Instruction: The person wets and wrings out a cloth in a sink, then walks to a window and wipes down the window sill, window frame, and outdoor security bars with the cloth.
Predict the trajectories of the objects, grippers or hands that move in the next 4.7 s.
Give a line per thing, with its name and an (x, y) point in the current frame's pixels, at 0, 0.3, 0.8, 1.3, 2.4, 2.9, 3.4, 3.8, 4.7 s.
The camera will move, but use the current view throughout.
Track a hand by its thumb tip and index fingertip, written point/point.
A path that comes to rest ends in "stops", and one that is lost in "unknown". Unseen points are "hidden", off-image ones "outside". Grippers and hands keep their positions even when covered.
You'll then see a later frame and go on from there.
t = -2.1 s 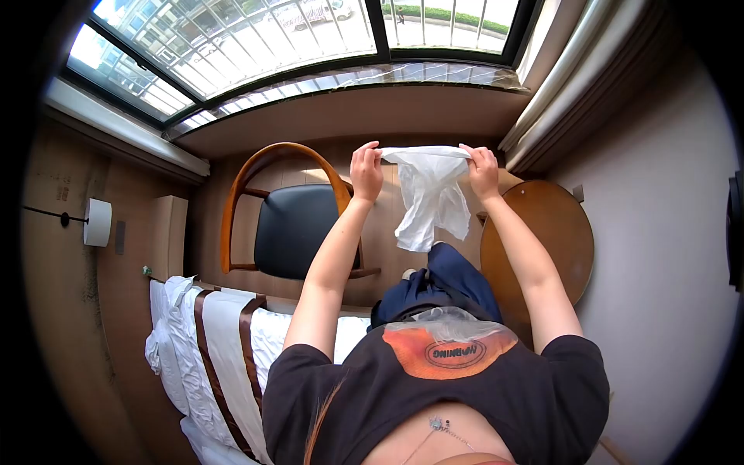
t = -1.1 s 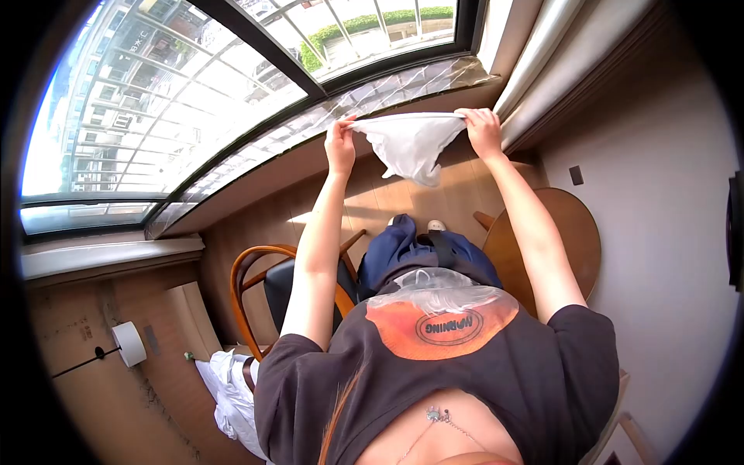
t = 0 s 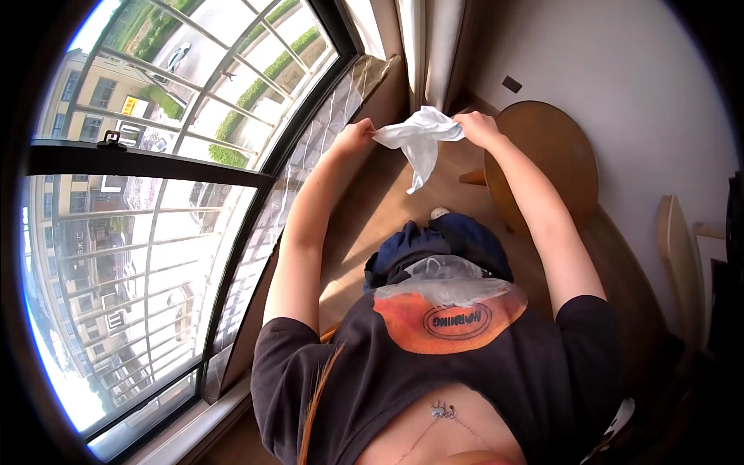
white cloth: (420, 137) (420, 145) (428, 130) (434, 154) (458, 170) (485, 183) (536, 178) (533, 168) (520, 176)
left hand: (365, 133)/(368, 132) (364, 109)/(361, 109) (373, 107)/(374, 106) (388, 124)/(386, 123) (414, 111)/(411, 111) (444, 139)/(446, 143) (512, 129)/(510, 128) (528, 152)/(521, 154) (489, 162)/(483, 161)
right hand: (462, 123)/(458, 123) (476, 110)/(471, 107) (482, 136)/(487, 128) (480, 132)/(476, 136) (503, 161)/(502, 164) (528, 204)/(523, 195) (580, 187)/(573, 182) (552, 186)/(552, 197) (530, 223)/(524, 228)

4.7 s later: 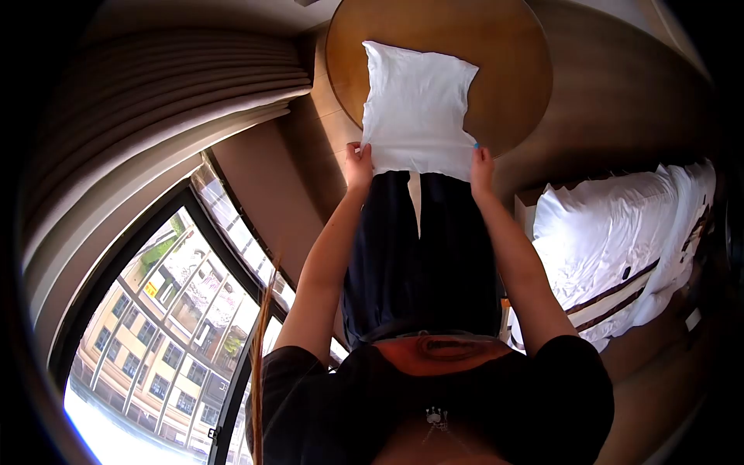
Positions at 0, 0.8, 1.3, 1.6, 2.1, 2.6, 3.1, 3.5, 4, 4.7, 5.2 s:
white cloth: (416, 110) (416, 106) (418, 109) (418, 75) (414, 83) (414, 86) (431, 90) (390, 117) (306, 267) (274, 320) (223, 255)
left hand: (368, 145)/(362, 147) (379, 74)/(376, 60) (385, 61)/(384, 55) (374, 17)/(369, 15) (363, 112)/(364, 104) (384, 73)/(363, 69) (457, 103)/(447, 93) (362, 126)/(367, 111) (295, 269)/(288, 269) (269, 327)/(260, 326) (236, 261)/(235, 256)
right hand: (476, 147)/(474, 154) (468, 79)/(471, 76) (469, 85)/(467, 81) (488, 28)/(485, 24) (462, 131)/(451, 120) (458, 70)/(464, 59) (453, 70)/(460, 67) (406, 111)/(388, 102) (305, 253)/(283, 256) (261, 302)/(257, 306) (205, 246)/(204, 250)

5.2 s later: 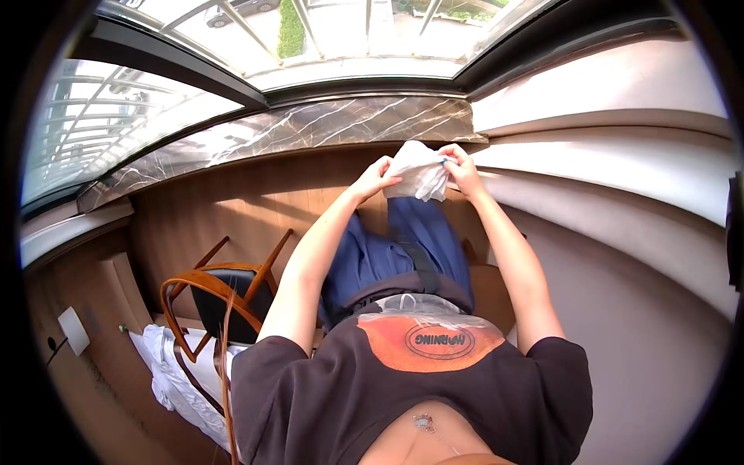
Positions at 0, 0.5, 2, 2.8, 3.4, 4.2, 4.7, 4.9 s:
white cloth: (417, 171) (441, 123) (286, 132) (304, 130) (171, 161) (181, 156) (133, 175) (124, 178)
left hand: (402, 180)/(399, 169) (410, 126)/(402, 121) (305, 157)/(283, 149) (322, 150)/(302, 147) (174, 172)/(166, 176) (186, 168)/(181, 170) (138, 182)/(133, 187) (128, 185)/(123, 190)
right hand: (445, 165)/(439, 156) (442, 137)/(445, 116) (289, 144)/(273, 132) (305, 146)/(287, 135) (170, 171)/(159, 164) (186, 165)/(174, 158) (135, 182)/(127, 180) (126, 185)/(118, 183)

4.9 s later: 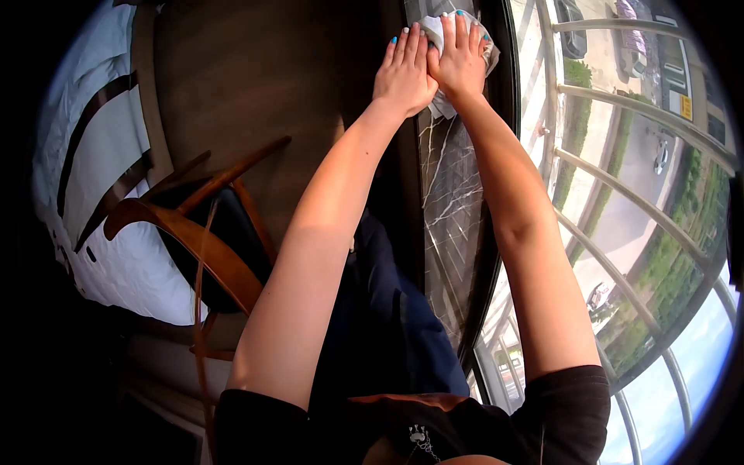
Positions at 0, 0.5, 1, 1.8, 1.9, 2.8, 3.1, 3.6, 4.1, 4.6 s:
white cloth: (457, 58) (461, 136) (452, 239) outside outside outside outside outside outside hidden
left hand: (432, 68)/(421, 35) (434, 153)/(431, 122) (425, 254)/(425, 229) outside outside outside outside (420, 10)/outside outside unknown
right hand: (430, 46)/(445, 18) (439, 131)/(456, 102) (431, 236)/(453, 214) outside outside unknown

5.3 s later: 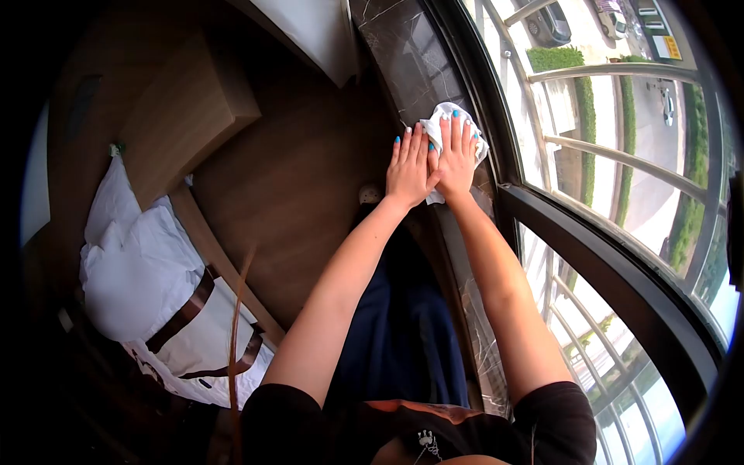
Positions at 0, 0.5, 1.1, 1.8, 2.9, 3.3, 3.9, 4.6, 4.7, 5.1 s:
white cloth: (452, 144) (463, 200) (401, 17) outside (402, 462) (428, 449) outside outside outside (468, 455)
left hand: (444, 169)/(423, 133) (446, 214)/(444, 191) (378, 27)/(371, 9) outside (437, 450)/(440, 444) (455, 448)/(450, 438) outside/(468, 455) outside outside (478, 456)/(475, 454)
right hand: (432, 150)/(445, 119) (452, 210)/(467, 183) (383, 21)/outside outside outside/(437, 462) (429, 460)/(449, 450) outside outside outside/(443, 461) (452, 459)/(451, 455)

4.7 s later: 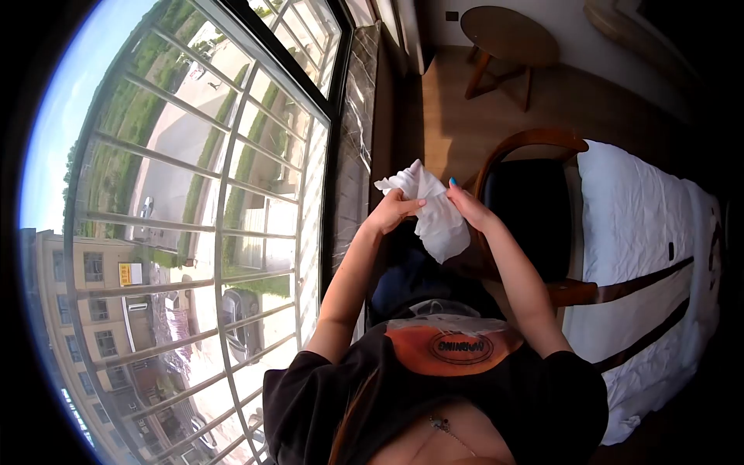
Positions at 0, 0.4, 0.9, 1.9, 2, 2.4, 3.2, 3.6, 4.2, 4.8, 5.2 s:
white cloth: (431, 209) (394, 119) (418, 61) (375, 6) (363, 6) outside outside outside outside (314, 2) hidden
black-framed sliding window pane: (308, 35) (308, 35) (308, 35) (308, 35) (308, 35) (308, 35) (250, 20) (247, 32) (220, 52) (227, 65) (222, 96)
left hand: (424, 201)/(425, 184) (375, 120)/(382, 120) (378, 46)/(384, 49) (354, 12)/(352, 17) (346, 5)/(344, 11) outside outside outside outside outside (255, 16)/(247, 14)
right hand: (450, 180)/(431, 197) (426, 119)/(427, 121) (428, 48)/(427, 47) outside/(377, 2) outside/(359, 5) outside outside outside outside (290, 5)/(268, 7) (271, 19)/(265, 23)

